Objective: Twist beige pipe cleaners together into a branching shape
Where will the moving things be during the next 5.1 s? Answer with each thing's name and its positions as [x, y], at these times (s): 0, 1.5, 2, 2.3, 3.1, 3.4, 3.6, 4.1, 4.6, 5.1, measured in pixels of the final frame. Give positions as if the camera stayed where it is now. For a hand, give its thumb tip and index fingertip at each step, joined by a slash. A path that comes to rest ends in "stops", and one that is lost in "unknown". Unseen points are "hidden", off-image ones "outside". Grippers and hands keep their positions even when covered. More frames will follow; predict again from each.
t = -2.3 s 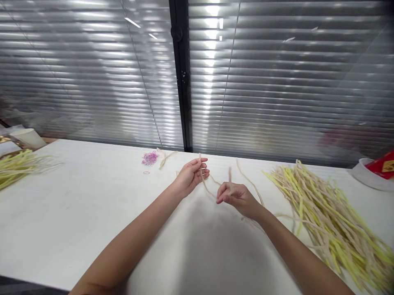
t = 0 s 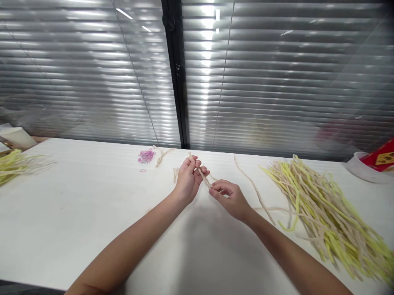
beige pipe cleaner: [204, 177] [204, 175] [210, 178] [213, 182] [225, 176] [226, 181] [225, 187] [226, 186] [223, 183] [222, 185]
left hand: [196, 159]/[196, 159] [197, 160]/[197, 160] [203, 163]/[203, 164] [210, 167]/[211, 169] [223, 185]/[233, 185] [224, 187]/[220, 162] [224, 189]/[224, 165] [225, 188]/[222, 200] [218, 190]/[217, 190] [220, 193]/[217, 192]
right hand: [212, 191]/[211, 196] [212, 194]/[212, 181] [219, 181]/[220, 180] [221, 179]/[223, 170] [222, 182]/[224, 170] [224, 186]/[223, 175] [226, 191]/[227, 187] [227, 187]/[232, 185] [224, 183]/[228, 182] [223, 185]/[226, 182]

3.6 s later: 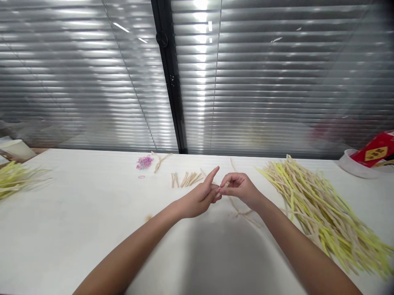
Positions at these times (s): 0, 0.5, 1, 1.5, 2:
left hand: [220, 191]/[219, 167] [220, 190]/[218, 202] [215, 193]/[214, 192] [217, 195]/[214, 194] [215, 192]/[211, 192]

